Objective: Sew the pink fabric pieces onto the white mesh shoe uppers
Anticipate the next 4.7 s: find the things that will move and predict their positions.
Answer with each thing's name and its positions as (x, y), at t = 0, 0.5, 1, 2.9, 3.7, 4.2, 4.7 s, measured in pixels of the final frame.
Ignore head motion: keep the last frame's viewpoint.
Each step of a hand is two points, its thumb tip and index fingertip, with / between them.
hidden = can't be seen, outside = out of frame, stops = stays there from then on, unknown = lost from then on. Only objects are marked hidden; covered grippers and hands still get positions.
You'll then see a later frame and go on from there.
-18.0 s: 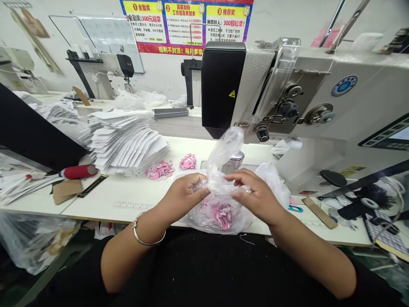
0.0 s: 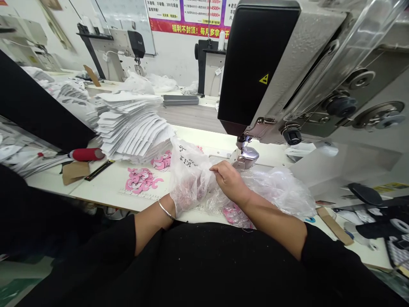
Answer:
clear plastic bag of pink pieces: (256, 201) (256, 201) (256, 201) (256, 201) (256, 201) (252, 195) (253, 188)
white plastic bag with black writing: (192, 177) (193, 176) (209, 176) (245, 212) hidden hidden hidden
right hand: (217, 172)/(209, 171) (224, 168)/(215, 166) (251, 185)/(243, 178) (236, 215)/(235, 186) unknown

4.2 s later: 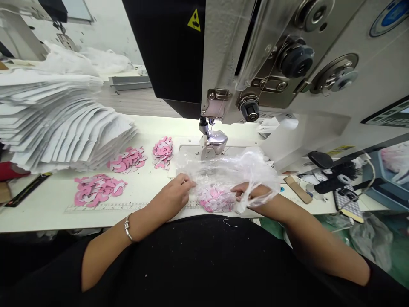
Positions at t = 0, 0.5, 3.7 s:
clear plastic bag of pink pieces: (222, 183) (219, 178) (195, 189)
left hand: (187, 193)/(198, 187) (168, 197)/(165, 212) (214, 196)/(212, 196)
right hand: (237, 200)/(231, 196) (236, 193)/(228, 176) (219, 172)/(218, 173)

